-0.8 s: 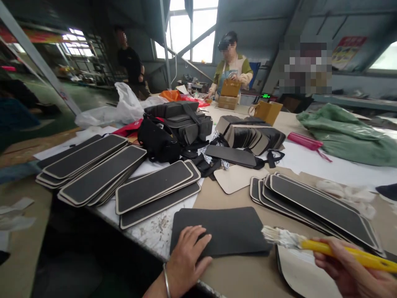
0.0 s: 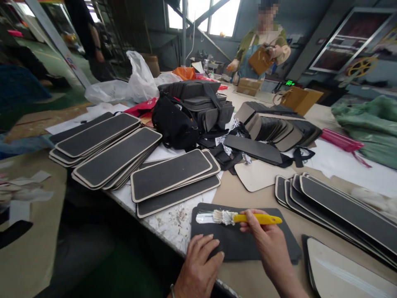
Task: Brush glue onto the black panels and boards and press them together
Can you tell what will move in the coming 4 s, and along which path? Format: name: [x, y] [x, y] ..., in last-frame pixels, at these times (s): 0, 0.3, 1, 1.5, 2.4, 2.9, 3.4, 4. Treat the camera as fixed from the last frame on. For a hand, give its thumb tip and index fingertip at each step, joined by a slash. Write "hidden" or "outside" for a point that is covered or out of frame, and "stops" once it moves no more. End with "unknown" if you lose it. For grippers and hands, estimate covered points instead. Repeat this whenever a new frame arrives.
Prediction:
yellow-handled glue brush: [246, 218] [301, 227] [249, 253] [269, 258] [253, 233] [329, 244] [336, 265] [328, 258]
left hand: [214, 263]/[225, 256] [212, 261]/[224, 256] [187, 234]/[189, 237] [197, 237]/[191, 244] [202, 242]/[196, 249] [204, 243]/[196, 251] [204, 245]/[195, 249] [199, 240]/[197, 249]
right hand: [246, 211]/[244, 213] [299, 219]/[297, 222] [250, 248]/[245, 246] [270, 248]/[265, 248] [252, 226]/[249, 226] [329, 235]/[324, 236] [341, 260]/[331, 260] [319, 248]/[314, 244]

